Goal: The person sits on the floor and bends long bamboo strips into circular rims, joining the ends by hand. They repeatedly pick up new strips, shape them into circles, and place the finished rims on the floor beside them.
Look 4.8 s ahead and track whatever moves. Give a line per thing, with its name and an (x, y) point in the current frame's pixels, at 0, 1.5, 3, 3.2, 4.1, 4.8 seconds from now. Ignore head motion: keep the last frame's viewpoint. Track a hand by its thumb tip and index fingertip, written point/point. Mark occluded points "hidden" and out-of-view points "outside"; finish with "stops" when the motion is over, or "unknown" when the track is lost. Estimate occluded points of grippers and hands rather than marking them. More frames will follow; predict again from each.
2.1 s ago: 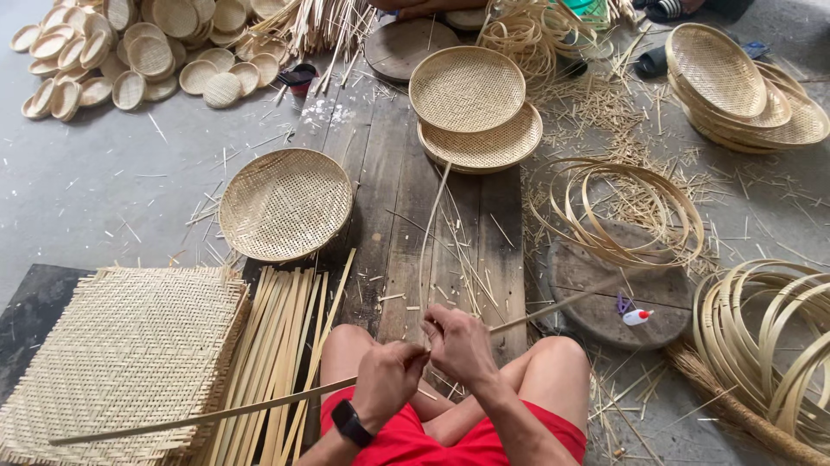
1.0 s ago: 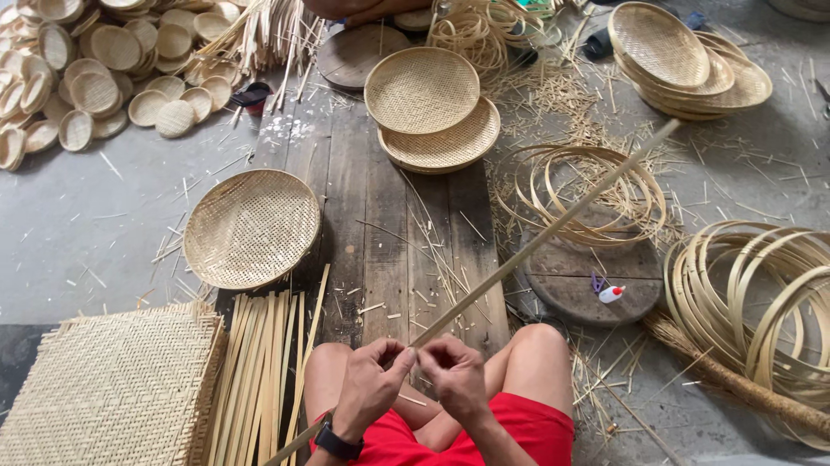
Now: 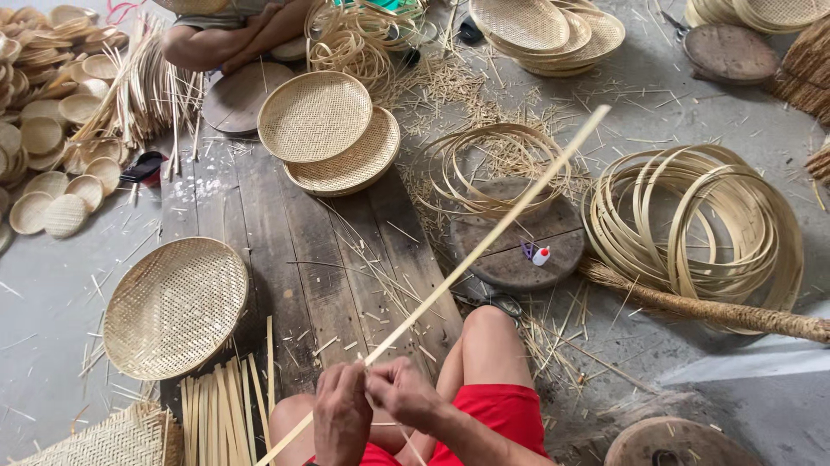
long bamboo rim strip: (428, 304) (366, 365) (448, 343) (371, 346) (297, 388) (294, 385)
thin bamboo binding sliver: (410, 443) (418, 378) (634, 257) (543, 211) (375, 329) (370, 336)
right hand: (364, 383)/(380, 402) (445, 300)/(420, 293) (600, 236)/(627, 216) (506, 189)/(515, 164) (362, 326)/(319, 328) (351, 336)/(306, 344)

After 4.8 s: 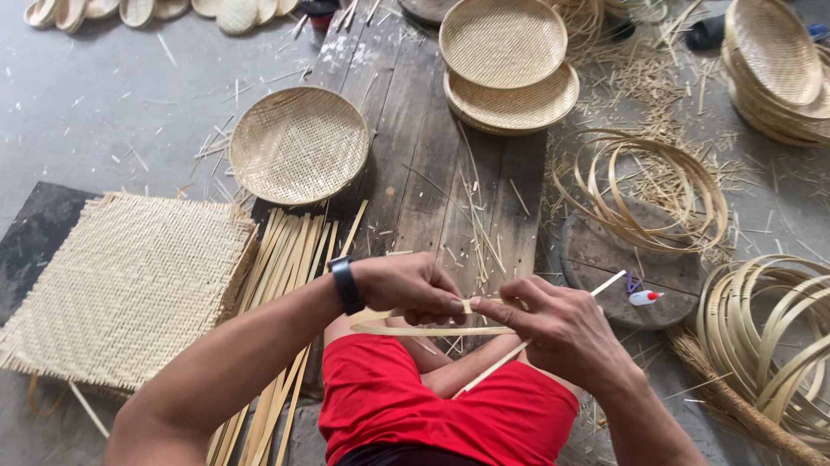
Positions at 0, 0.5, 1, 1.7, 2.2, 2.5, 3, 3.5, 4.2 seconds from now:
long bamboo rim strip: (434, 325) (435, 146) (474, 181) (493, 213) (527, 284) (504, 322) (466, 307) (508, 322) (469, 299)
thin bamboo binding sliver: (545, 331) (507, 306) (481, 263) (480, 285) (479, 305) (465, 306) hidden hidden hidden
left hand: (460, 306)/(460, 322) (404, 223)/(420, 223) (440, 261)/(456, 258) (448, 274)/(463, 277) (468, 314)/(471, 327) (469, 335)/(479, 331) (454, 342)/(453, 342) (442, 348)/(445, 353) (457, 337)/(459, 340)
right hand: (516, 315)/(475, 298) (522, 314)/(523, 321) (497, 283)/(500, 280) (497, 300)/(499, 298) (492, 292)/(489, 289) (476, 312)/(487, 306) (462, 304)/(463, 306) (500, 323)/(493, 336) (466, 344)/(474, 328)

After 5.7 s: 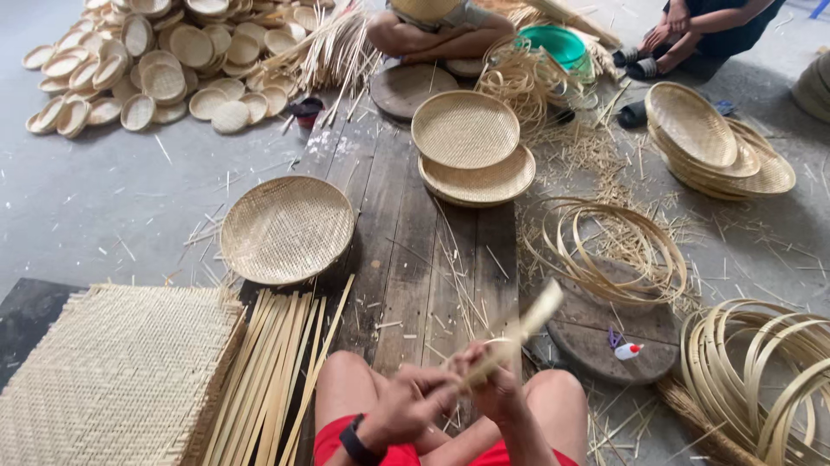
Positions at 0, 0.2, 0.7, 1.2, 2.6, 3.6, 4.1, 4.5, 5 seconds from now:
long bamboo rim strip: (506, 347) (523, 374) (454, 331) (440, 341) (445, 408) (285, 384) (307, 387) (322, 370) (326, 369)
left hand: (455, 391)/(463, 397) (466, 422)/(478, 419) (435, 372)/(448, 348) (362, 366)/(354, 349) (403, 364)/(405, 361) (429, 333)/(439, 330) (436, 330)/(435, 347) (440, 336)/(433, 355) (442, 340)/(433, 360)
right hand: (479, 343)/(469, 353) (451, 367)/(446, 382) (451, 388)/(439, 381) (367, 355)/(355, 352) (417, 371)/(411, 365) (443, 349)/(439, 338) (446, 361)/(450, 356) (446, 363)/(451, 360) (450, 365)/(453, 363)

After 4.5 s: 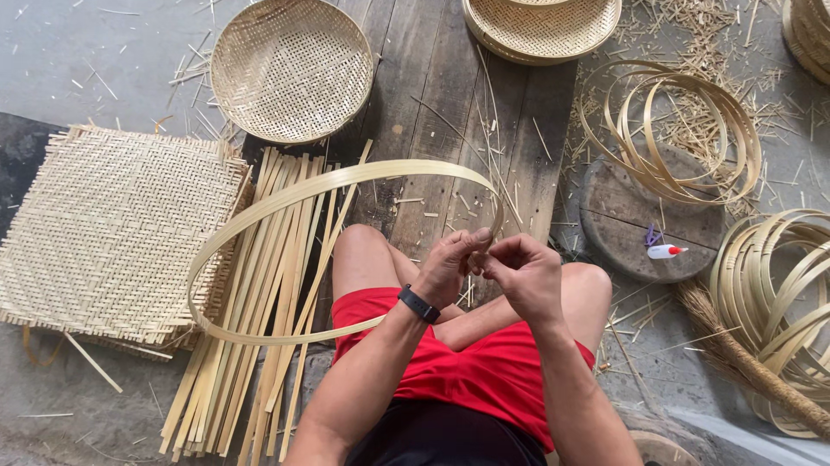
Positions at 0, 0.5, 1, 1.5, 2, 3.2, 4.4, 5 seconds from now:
long bamboo rim strip: (344, 251) (348, 250) (353, 251) (334, 265) (358, 252) (344, 219) (357, 284) (339, 226)
left hand: (483, 228)/(471, 247) (485, 232)/(470, 252) (488, 242)/(471, 262) (494, 249)/(485, 264) (492, 250)/(473, 267) (483, 248)/(482, 259) (498, 264)/(479, 277) (486, 252)/(483, 267)
right hand: (484, 257)/(490, 254) (489, 260)/(492, 257) (491, 270)/(492, 268) (497, 272)/(501, 270) (491, 276)/(492, 272) (492, 282)/(494, 282) stops

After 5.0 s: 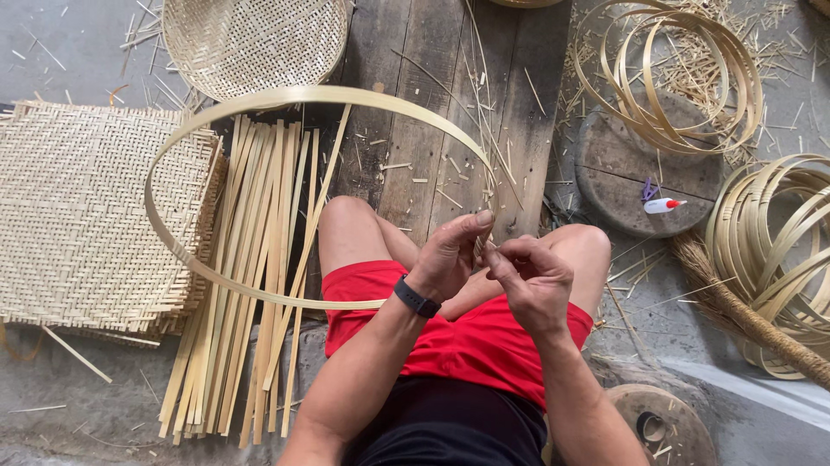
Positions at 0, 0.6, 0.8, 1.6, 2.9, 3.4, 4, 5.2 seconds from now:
long bamboo rim strip: (320, 197) (329, 207) (337, 231) (361, 200) (638, 208) (584, 244) (487, 170) (466, 239)
left hand: (482, 217)/(480, 233) (488, 224)/(485, 238) (494, 233)/(478, 248) (502, 267)/(500, 291) (444, 174)/(444, 197) (446, 189)/(441, 206) (340, 148)/(352, 160) (342, 172)/(352, 201)
right hand: (494, 254)/(494, 254) (492, 257)/(496, 254) (488, 262)/(491, 256) (513, 279)/(509, 274) (469, 177)/(471, 176) (463, 194)/(463, 192) (730, 210)/(700, 199) (613, 213)/(589, 226)

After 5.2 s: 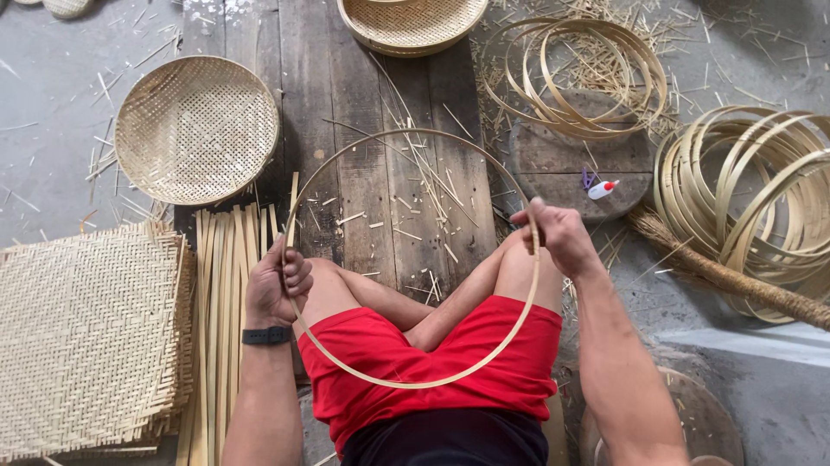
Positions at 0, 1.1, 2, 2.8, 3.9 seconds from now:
long bamboo rim strip: (412, 258) (565, 89) stops
flat bamboo strip: hidden hidden (179, 303) (168, 304) (391, 149)
left hand: (274, 227)/(288, 249) (233, 340)/(234, 350) (193, 365)/(193, 370) (202, 364)/(187, 367) (227, 374)/(225, 379)
right hand: (529, 198)/(515, 216) (462, 204)/(452, 211) (432, 230)/(429, 232) (417, 238)/(415, 237) (425, 229)/(412, 249)

